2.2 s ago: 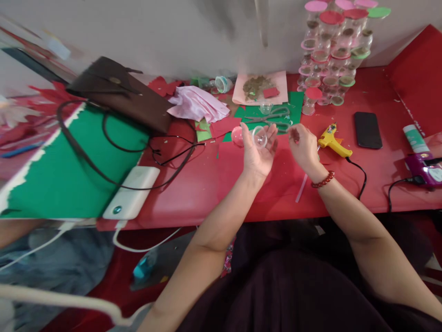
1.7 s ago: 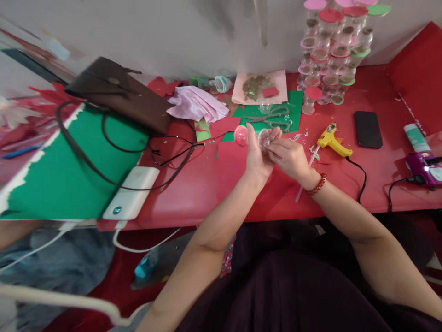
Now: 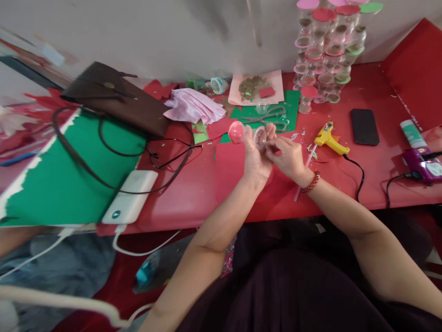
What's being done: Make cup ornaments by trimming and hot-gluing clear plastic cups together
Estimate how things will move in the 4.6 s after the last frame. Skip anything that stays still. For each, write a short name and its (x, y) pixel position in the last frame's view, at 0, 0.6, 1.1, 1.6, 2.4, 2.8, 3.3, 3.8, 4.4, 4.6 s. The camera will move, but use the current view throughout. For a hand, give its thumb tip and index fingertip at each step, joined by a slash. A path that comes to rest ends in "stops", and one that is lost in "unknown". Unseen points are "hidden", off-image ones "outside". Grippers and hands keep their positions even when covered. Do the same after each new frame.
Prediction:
left hand: (247, 125)/(260, 131) (238, 121)/(257, 127) (241, 125)/(259, 132) (239, 126)/(257, 132) (249, 123)/(262, 130) (247, 125)/(261, 132) (243, 126)/(259, 127) (240, 122)/(257, 125) (245, 124)/(260, 130) (245, 127)/(260, 133)
right hand: (268, 149)/(263, 148) (271, 142)/(268, 142) (264, 151)/(262, 152) (272, 145)/(269, 147) (263, 151)/(259, 152) (264, 150)/(261, 153) (272, 143)/(267, 143) (281, 140)/(276, 147) (264, 150)/(259, 153) (264, 151)/(260, 155)

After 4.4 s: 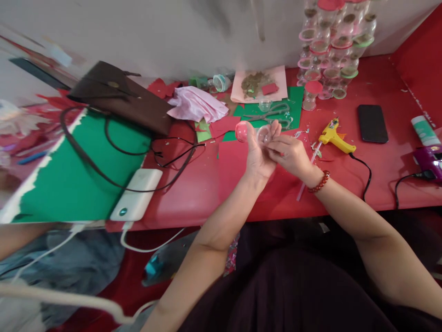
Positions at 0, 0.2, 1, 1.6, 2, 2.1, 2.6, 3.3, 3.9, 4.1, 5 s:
clear plastic cup with red paper lid: (242, 131) (243, 132) (241, 132) (241, 130) (241, 132) (241, 133) (242, 130) (241, 133) (243, 133) (244, 133) (267, 121)
left hand: (247, 122)/(263, 128) (248, 125)/(263, 131) (244, 125)/(263, 129) (246, 124)/(262, 132) (245, 124)/(263, 129) (244, 124)/(262, 128) (248, 125)/(264, 131) (246, 122)/(264, 121) (249, 126)/(264, 132) (248, 125)/(265, 128) (261, 115)/(281, 133)
right hand: (267, 149)/(262, 152) (267, 149)/(263, 153) (272, 144)/(265, 148) (268, 149)/(262, 151) (269, 148)/(262, 145) (267, 149)/(260, 147) (268, 148)/(262, 151) (267, 149)/(262, 146) (268, 150)/(262, 152) (270, 148)/(263, 148) (274, 135)/(277, 146)

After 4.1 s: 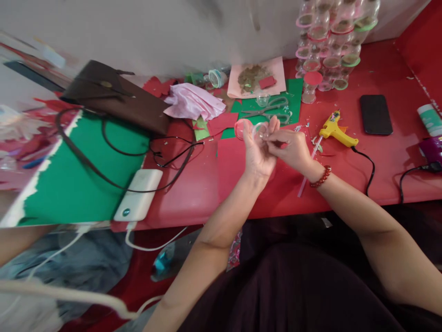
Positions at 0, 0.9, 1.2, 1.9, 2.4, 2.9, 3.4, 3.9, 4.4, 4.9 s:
clear plastic cup with red paper lid: (241, 129) (265, 116) (281, 96) (295, 106) (293, 102) (295, 105) (294, 105) (296, 104) (292, 101) (293, 102)
clear plastic cup: (260, 133) (270, 132) (285, 117) stops
left hand: (245, 121)/(263, 124) (258, 109)/(280, 128) (272, 120)/(271, 119) (274, 134)/(276, 130) (282, 132)/(284, 134) (283, 128)/(282, 139) (284, 127)/(284, 138) (283, 129)/(283, 140) (279, 133)/(285, 135) (280, 131)/(282, 139)
right hand: (269, 144)/(262, 144) (273, 131)/(276, 142) (284, 116)/(286, 133) (281, 128)/(291, 140) (284, 123)/(288, 136) stops

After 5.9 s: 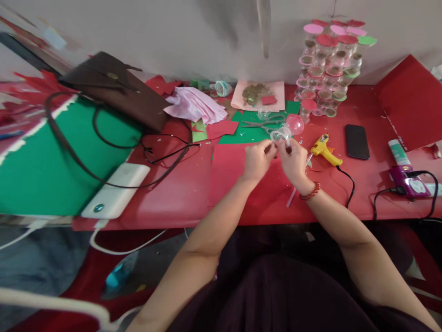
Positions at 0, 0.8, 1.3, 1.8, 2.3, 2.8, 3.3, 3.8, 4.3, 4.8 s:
clear plastic cup with red paper lid: (294, 125) (292, 124) (293, 126) (290, 125) (291, 125) (299, 110) (284, 120) (270, 127) (283, 132) (284, 131)
clear plastic cup: (281, 136) (282, 135) (280, 136) (282, 136) (280, 136) (293, 128) (286, 137) (270, 141) (276, 144) (275, 144)
left hand: (276, 145)/(276, 155) (273, 143)/(277, 144) (272, 143)/(274, 149) (271, 144)/(274, 147) (268, 141)/(269, 146) (266, 134)/(265, 141) (265, 129)/(271, 139) (280, 143)/(274, 135) (285, 151)/(280, 139) (286, 149)/(279, 138)
right hand: (280, 140)/(285, 153) (282, 137)/(285, 150) (279, 141)/(284, 153) (281, 138)/(284, 151) (279, 140)/(285, 153) (292, 128)/(288, 138) (287, 133)/(282, 137) (285, 141)/(279, 128) (280, 134)/(277, 124) (285, 128)/(281, 123)

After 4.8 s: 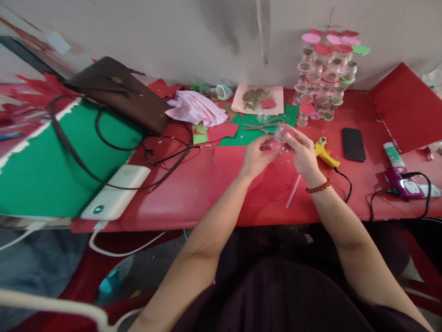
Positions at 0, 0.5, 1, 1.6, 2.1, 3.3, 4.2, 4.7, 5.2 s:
clear plastic cup with red paper lid: (283, 134) (286, 132) (284, 136) (282, 137) (272, 144) (279, 158) (279, 158) (279, 158) (279, 150)
clear plastic cup: (275, 146) (274, 143) (269, 140) (265, 137) (257, 135) (272, 146) (275, 147) (272, 144) (268, 139)
yellow hot glue gun: (324, 153) (324, 153) (324, 153) (324, 153) (324, 153) (326, 141) (300, 152) (315, 148) (319, 151)
left hand: (285, 151)/(278, 140) (288, 150)/(277, 140) (281, 146)/(270, 135) (271, 139)/(266, 128) (261, 128)/(266, 127) (277, 142)/(278, 141) (277, 142)/(281, 137) (275, 139)/(279, 137) (266, 131)/(271, 130)
right hand: (284, 131)/(280, 126) (289, 128)/(286, 136) (290, 127)/(284, 139) (289, 129)/(281, 140) (282, 142)/(280, 142) (318, 149)/(321, 153) (299, 156)/(304, 166) (322, 154)/(322, 145) (271, 156)/(274, 146)

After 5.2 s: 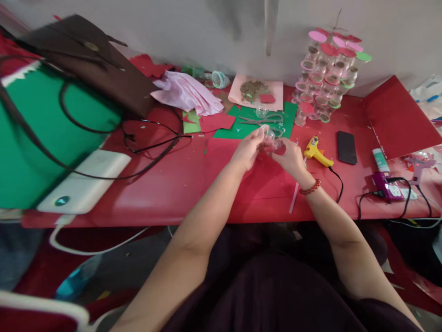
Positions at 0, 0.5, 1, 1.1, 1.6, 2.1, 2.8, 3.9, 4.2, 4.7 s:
clear plastic cup with red paper lid: (277, 148) (285, 144) (282, 148) (280, 150) (276, 152) (283, 148) stops
clear plastic cup: (267, 136) (261, 133) (269, 153) (268, 155) stops
left hand: (266, 127)/(270, 127) (265, 131)/(265, 124) (278, 142)/(278, 145) (277, 140)/(276, 145) (267, 133)/(268, 133) (281, 144)/(281, 133) (280, 147)/(280, 134) (279, 146)/(280, 134) (282, 141)/(282, 134) (280, 144)/(282, 133)
right hand: (268, 153)/(271, 143) (275, 147)/(279, 135) (271, 156)/(276, 141) (270, 158)/(274, 143) (270, 161)/(270, 143) (271, 156)/(273, 139) (272, 152)/(272, 138) (272, 152)/(273, 138) (274, 150)/(274, 135) (275, 150)/(276, 133)

